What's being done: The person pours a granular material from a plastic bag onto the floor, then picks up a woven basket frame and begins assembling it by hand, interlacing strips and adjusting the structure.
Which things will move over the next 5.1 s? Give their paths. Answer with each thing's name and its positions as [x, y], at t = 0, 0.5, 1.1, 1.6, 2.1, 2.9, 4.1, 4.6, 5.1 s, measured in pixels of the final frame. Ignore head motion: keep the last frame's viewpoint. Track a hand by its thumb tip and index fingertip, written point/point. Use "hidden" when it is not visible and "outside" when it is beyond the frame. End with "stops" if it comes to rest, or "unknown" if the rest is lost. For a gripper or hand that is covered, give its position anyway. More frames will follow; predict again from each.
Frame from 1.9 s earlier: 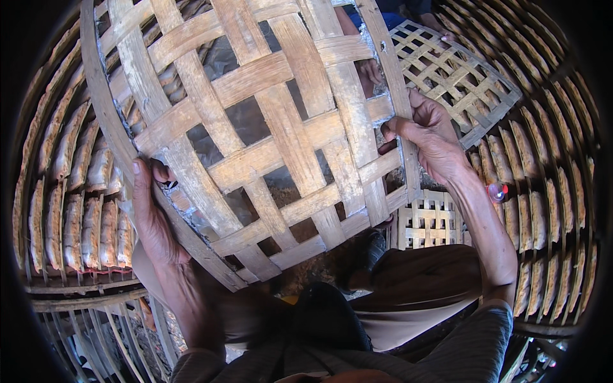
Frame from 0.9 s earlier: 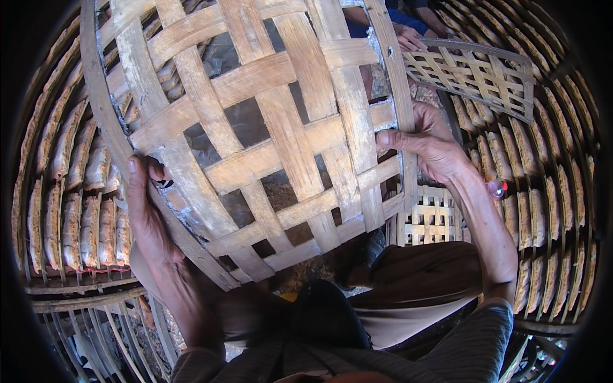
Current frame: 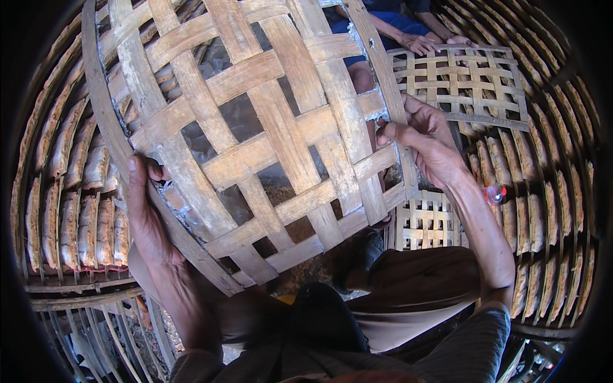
woven bamboo lattice tray: [256, 109] [260, 112] [246, 113] [246, 100] [275, 93] [284, 96] [286, 106] [280, 67] [329, 83]
left hand: [133, 160]/[150, 178] [135, 161]/[153, 177] [126, 157]/[142, 172] [135, 156]/[152, 174] [139, 166]/[169, 183] [145, 173]/[170, 188] [162, 168]/[180, 180] [166, 159]/[190, 182] [207, 148]/[225, 140]
right hand: [385, 130]/[374, 108] [378, 134]/[370, 115] [391, 146]/[378, 120] [396, 110]/[385, 119] [418, 92]/[398, 84] [408, 97]/[399, 84] [423, 98]/[436, 100] [414, 90]/[403, 92] [459, 85]/[433, 82]

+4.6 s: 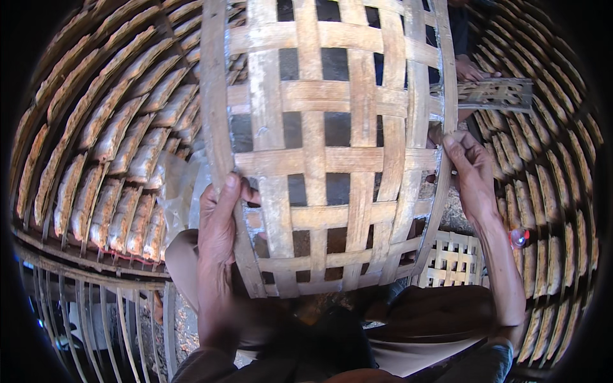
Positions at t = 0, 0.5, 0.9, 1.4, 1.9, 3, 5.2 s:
woven bamboo lattice tray: [337, 110] [376, 127] [364, 139] [363, 136] [361, 144] [330, 149] [330, 196]
left hand: [229, 172]/[247, 196] [268, 170]/[282, 166] [270, 170]/[271, 165] [275, 177]/[278, 162] [277, 181]/[277, 170] [222, 166]/[226, 160] [243, 159]/[240, 157]
right hand: [447, 137]/[438, 138] [487, 132]/[465, 129] [479, 131]/[463, 124] [477, 133]/[463, 129] [480, 137]/[467, 131] [471, 148]/[455, 155] [432, 147]/[425, 147]

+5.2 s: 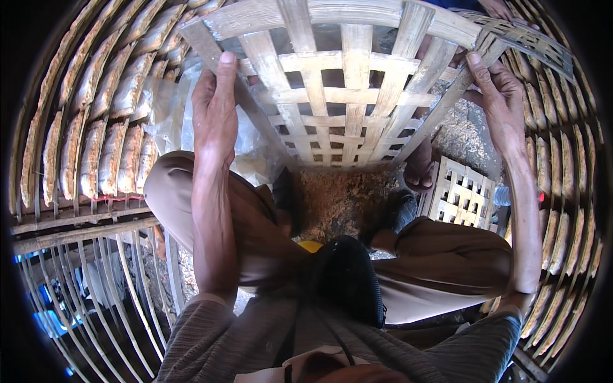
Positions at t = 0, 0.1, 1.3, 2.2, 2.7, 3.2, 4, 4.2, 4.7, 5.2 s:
woven bamboo lattice tray: [341, 96] [340, 101] [326, 118] [360, 66] [385, 60] [362, 63] [353, 65] [356, 66] [363, 75] [350, 68]
left hand: [229, 54]/[229, 60] [234, 58]/[237, 62] [379, 140]/[305, 79] [174, 30]/[210, 25] [198, 36]/[237, 44] [207, 54]/[239, 54] [197, 44]/[230, 45] [202, 41]/[236, 45] [214, 42]/[247, 61] [212, 44]/[236, 40]
right hand: [468, 59]/[457, 60] [466, 64]/[456, 65] [354, 98]/[377, 106] [499, 28]/[465, 26] [505, 56]/[532, 20] [506, 61]/[505, 43] [503, 71]/[511, 80] [499, 56]/[501, 38] [505, 54]/[510, 55] [468, 51]/[488, 40]

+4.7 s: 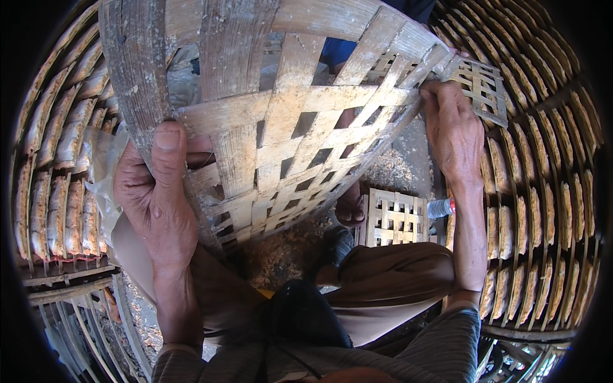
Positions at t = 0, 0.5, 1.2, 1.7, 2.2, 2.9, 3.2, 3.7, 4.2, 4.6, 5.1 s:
woven bamboo lattice tray: [292, 146] [280, 138] [285, 126] [263, 125] [288, 133] [275, 128] [281, 129] [274, 131] [274, 131] [270, 130] [277, 132]
left hand: [157, 125]/[186, 138] [154, 125]/[176, 116] [182, 127]/[203, 113] [152, 120]/[176, 112] [192, 129]/[208, 115] [163, 121]/[181, 109] [171, 119]/[189, 109] [142, 107]/[181, 118] [137, 112]/[170, 115] [125, 114]/[162, 119] [131, 111]/[166, 118]
right hand: [428, 95]/[433, 95] [390, 98]/[412, 84] [390, 63]/[396, 55] [396, 89]/[405, 95] [397, 89]/[400, 88] [390, 86]/[402, 84] [393, 96]/[404, 98] [376, 101]/[375, 85] [381, 105]/[381, 93] [396, 85]/[406, 87] [387, 86]/[388, 85]

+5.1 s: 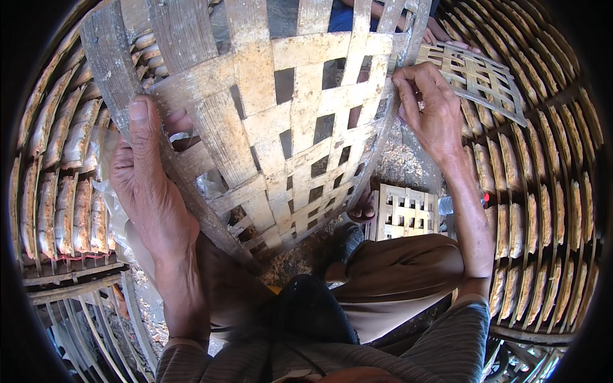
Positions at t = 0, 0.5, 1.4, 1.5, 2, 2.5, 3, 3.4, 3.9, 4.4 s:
woven bamboo lattice tray: [287, 126] [283, 130] [279, 125] [285, 124] [307, 131] [299, 131] [301, 135] [313, 141] [322, 147] [309, 141]
left hand: [135, 108]/[172, 115] [140, 106]/[171, 110] [128, 105]/[162, 107] [129, 104]/[164, 106] [170, 115]/[208, 125] [168, 115]/[202, 126] [173, 126]/[196, 130] [183, 128]/[203, 129] [200, 125]/[221, 132] [157, 119]/[188, 130]
right hand: [399, 80]/[400, 79] [387, 121]/[381, 112] [371, 115]/[375, 115] [387, 94]/[391, 92] [407, 71]/[421, 71] [428, 70]/[429, 56] [425, 80]/[433, 75] [426, 72]/[439, 50] [458, 63]/[465, 64] [441, 67]/[443, 60]

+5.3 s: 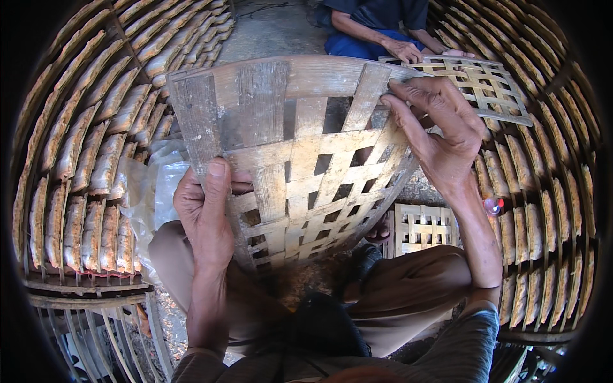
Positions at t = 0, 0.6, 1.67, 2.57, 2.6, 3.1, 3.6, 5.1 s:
woven bamboo lattice tray: [311, 182] [315, 180] [309, 186] [292, 181] [295, 176] [328, 157] [347, 155] [326, 141]
left hand: [213, 162]/[236, 167] [223, 160]/[244, 165] [218, 169]/[236, 168] [190, 157]/[212, 157] [182, 155]/[205, 154] [218, 139]/[254, 148] [245, 115]/[287, 138] [257, 136]/[287, 153]
right hand: [389, 103]/[394, 79] [398, 94]/[405, 85] [409, 94]/[422, 108] [432, 83]/[443, 59] [433, 84]/[436, 65] [435, 91]/[414, 91] [439, 117]/[442, 90] [282, 151]/[274, 152]

